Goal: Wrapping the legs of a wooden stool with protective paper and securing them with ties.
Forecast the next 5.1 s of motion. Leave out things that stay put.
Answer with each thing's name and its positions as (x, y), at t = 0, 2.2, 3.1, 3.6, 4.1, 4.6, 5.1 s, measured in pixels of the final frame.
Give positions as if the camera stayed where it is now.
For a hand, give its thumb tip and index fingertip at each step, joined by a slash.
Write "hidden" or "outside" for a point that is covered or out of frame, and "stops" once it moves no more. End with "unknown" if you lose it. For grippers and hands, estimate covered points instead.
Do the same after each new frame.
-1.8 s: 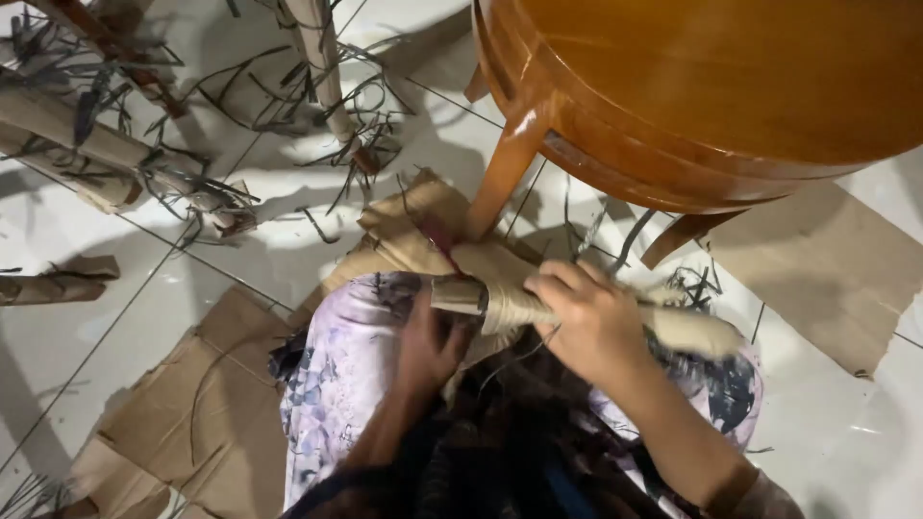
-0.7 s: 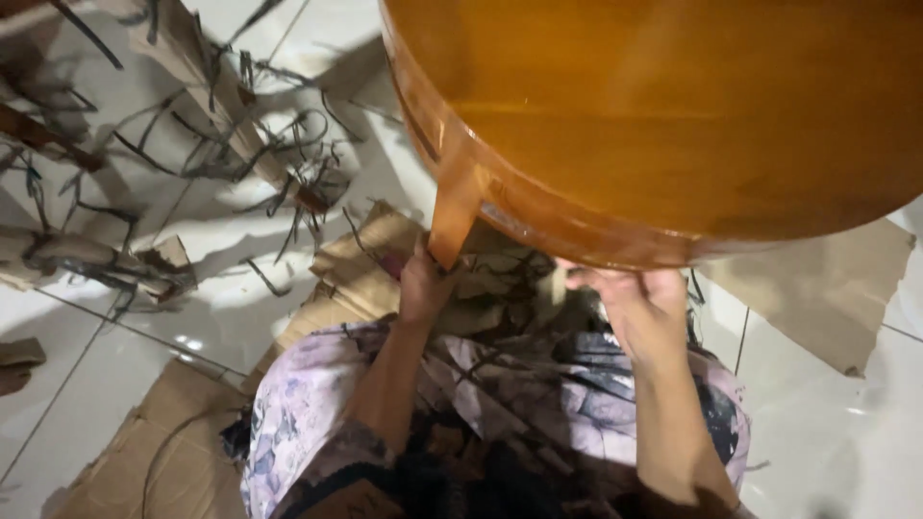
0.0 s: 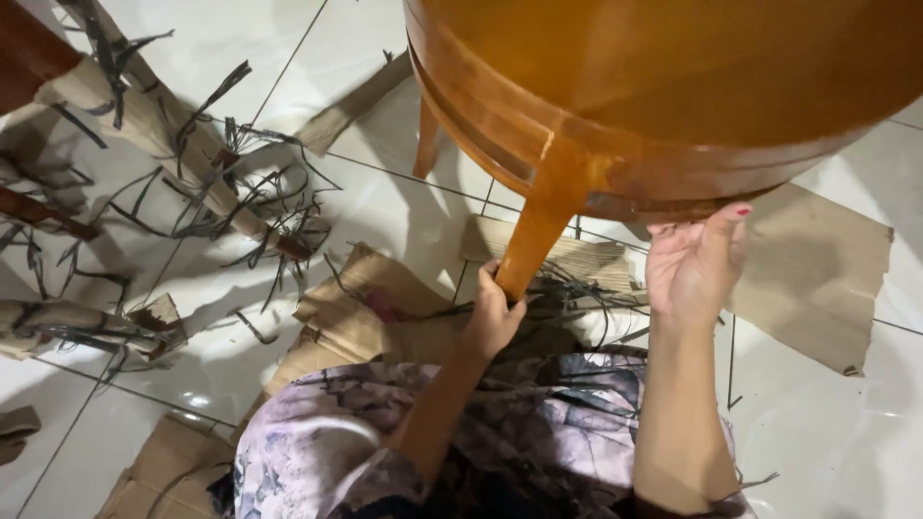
round wooden stool: (656, 101) (579, 154) (677, 105) stops
torn brown wrapping paper: hidden hidden (511, 271) (505, 264) (511, 270) (541, 278) (563, 256)
black raffia tie: hidden hidden hidden hidden (569, 290) (609, 277) (623, 251)
left hand: (524, 294)/(501, 260) (745, 504)/(781, 499) (475, 262)/(479, 256) (472, 264)/(477, 257) (478, 269)/(482, 266) (508, 275)/(512, 268) (536, 258)/(532, 248)
right hand: (738, 209)/(718, 215) (615, 280)/(626, 268) (620, 285)/(617, 255) (562, 311)/(567, 304) (571, 287)/(567, 298) (620, 269)/(616, 273) (631, 245)/(636, 237)

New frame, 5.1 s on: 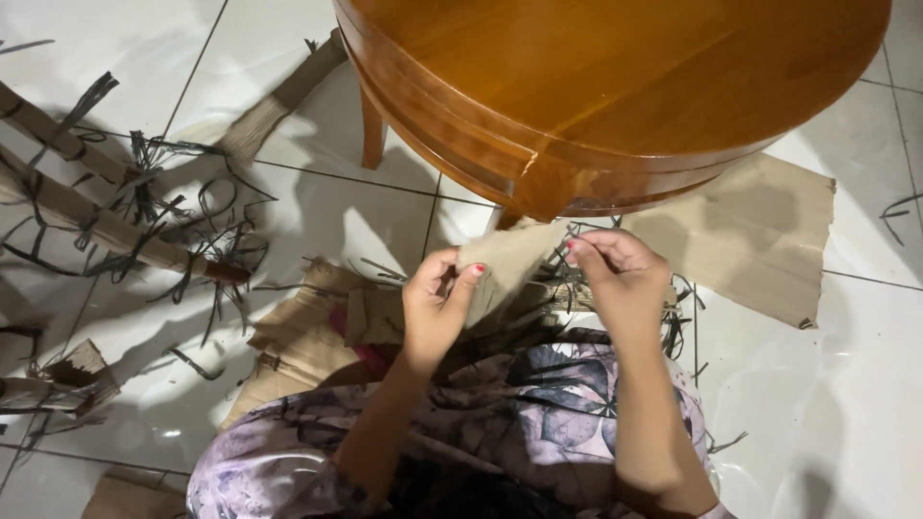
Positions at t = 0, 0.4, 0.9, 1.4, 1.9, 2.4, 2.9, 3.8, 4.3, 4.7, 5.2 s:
torn brown wrapping paper: (505, 262) (508, 249) (506, 246) (498, 241) (492, 251) (493, 223) (483, 225) (517, 226) stops
black raffia tie: (565, 251) (560, 252) (557, 239) (443, 258) (430, 282) (506, 261) (531, 252) (575, 263) (556, 253) (554, 244) (551, 253)
left hand: (477, 268)/(472, 257) (486, 245)/(475, 242) (477, 217)/(491, 203) (457, 218)/(460, 199) (465, 252)/(460, 259) (493, 272)/(492, 264) (531, 281)/(530, 270) (521, 247)/(528, 238) (535, 251)/(542, 250) (542, 247)/(552, 246) (537, 248)/(554, 248)
right hand: (573, 244)/(577, 235) (538, 244)/(549, 234) (508, 237)/(529, 213) (506, 235)/(558, 190) (510, 229)/(578, 251) (503, 239)/(534, 252) (545, 232)/(566, 237) (541, 239)/(555, 242) (551, 234)/(566, 226) (553, 240)/(553, 235) (545, 265)/(540, 269)

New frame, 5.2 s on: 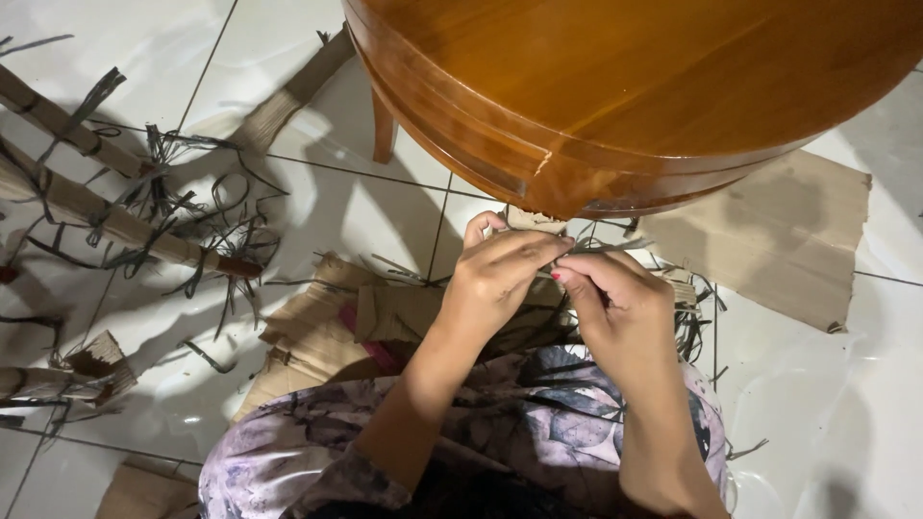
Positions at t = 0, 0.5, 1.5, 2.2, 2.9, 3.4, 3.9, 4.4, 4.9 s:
black raffia tie: (565, 254) (555, 253) (556, 249) (561, 246) (560, 263) (541, 257) (551, 255) (544, 255) (542, 255)
left hand: (551, 248)/(569, 249) (548, 248)/(562, 245) (554, 288)/(566, 286) (542, 271)/(552, 271) (538, 268)/(550, 271) (546, 263)/(541, 258) (551, 277)/(549, 274) stops
right hand: (559, 267)/(553, 270) (565, 254)/(565, 257) (569, 265)/(563, 238) (584, 253)/(595, 222) (605, 243)/(601, 228) (545, 270)/(552, 255) (570, 244)/(563, 233) (553, 262)/(554, 252) (549, 265)/(553, 250)

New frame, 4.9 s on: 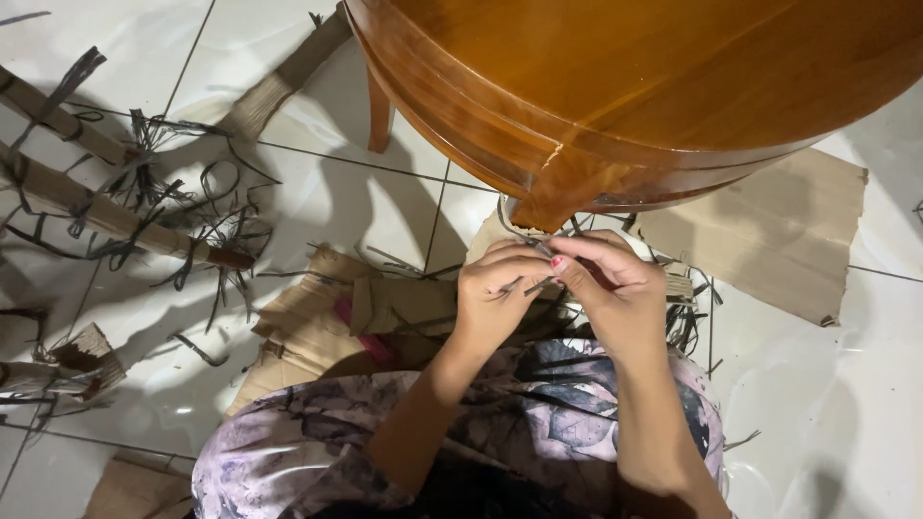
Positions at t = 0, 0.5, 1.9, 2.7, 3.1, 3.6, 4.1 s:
left hand: (554, 264)/(558, 267) (555, 262)/(560, 269) (550, 257)/(558, 257) (542, 246)/(542, 246) (518, 237)/(519, 238) (507, 238)/(506, 243) (533, 257)/(508, 236)
right hand: (552, 259)/(556, 244) (559, 274)/(560, 243) (578, 226)/(572, 219) (576, 260)/(584, 251) (608, 255)/(603, 273) (587, 237)/(580, 252) (567, 219)/(563, 232)

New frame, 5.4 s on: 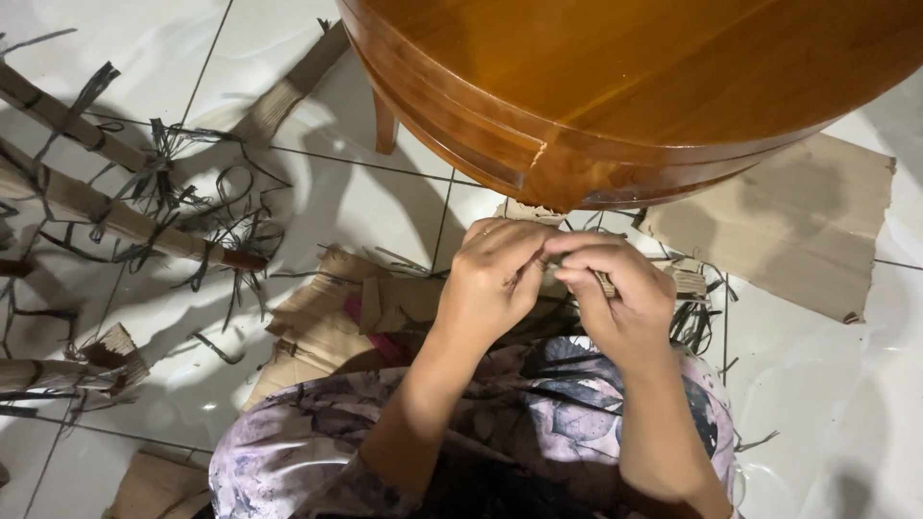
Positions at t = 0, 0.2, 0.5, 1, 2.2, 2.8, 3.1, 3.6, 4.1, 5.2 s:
black raffia tie: (551, 257) (547, 251) (549, 238) (555, 235) (557, 235) (556, 245) (553, 249) (539, 234) stops
left hand: (547, 243)/(560, 246) (553, 248)/(562, 247) (551, 240)/(556, 240) (553, 248)/(542, 222) (544, 243)/(523, 233) (551, 256)/(507, 220) (529, 256)/(515, 259) (483, 281)/(471, 277) (460, 405)/(466, 387) (445, 342)/(452, 328)
right hand: (558, 257)/(561, 263) (566, 241)/(570, 241) (573, 239)/(565, 240) (578, 232)/(562, 238) (555, 245)/(554, 250) (552, 252)/(560, 253) (562, 243)/(572, 243) (575, 243)/(590, 220) (548, 350)/(540, 324) (558, 407)/(559, 390)

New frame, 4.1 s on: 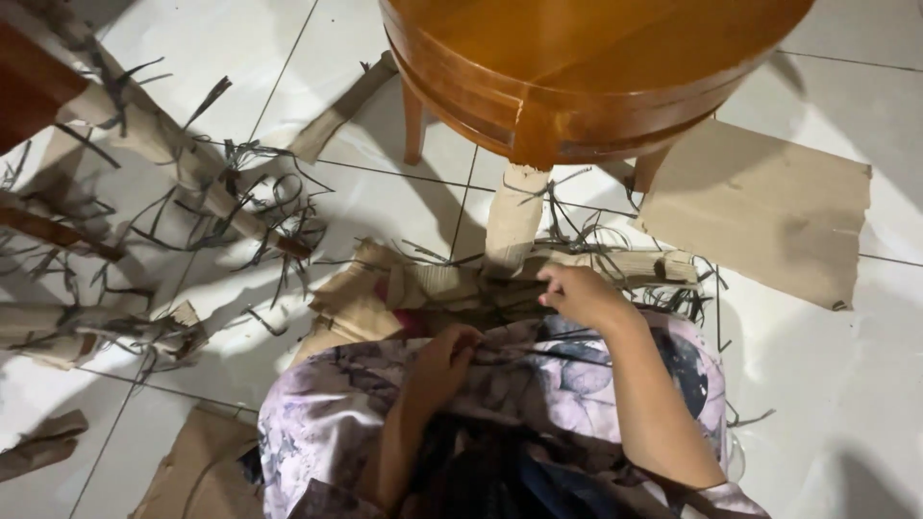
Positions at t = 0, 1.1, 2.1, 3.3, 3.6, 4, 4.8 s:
black raffia tie: hidden (515, 317) (507, 284) (577, 231) (582, 224) (570, 222) (525, 222)
left hand: (471, 353)/(476, 338) (459, 300)/(465, 289) (506, 277)/(508, 282) (481, 230)/(476, 220) (477, 233)/(479, 236) (491, 209)/(509, 216) (504, 226)/(503, 229)
right hand: (546, 301)/(541, 284) (557, 357)/(559, 347) (517, 295)/(514, 292) (619, 226)/(612, 227) (609, 211)/(605, 207) (576, 222)/(568, 229) (554, 227)/(545, 224)

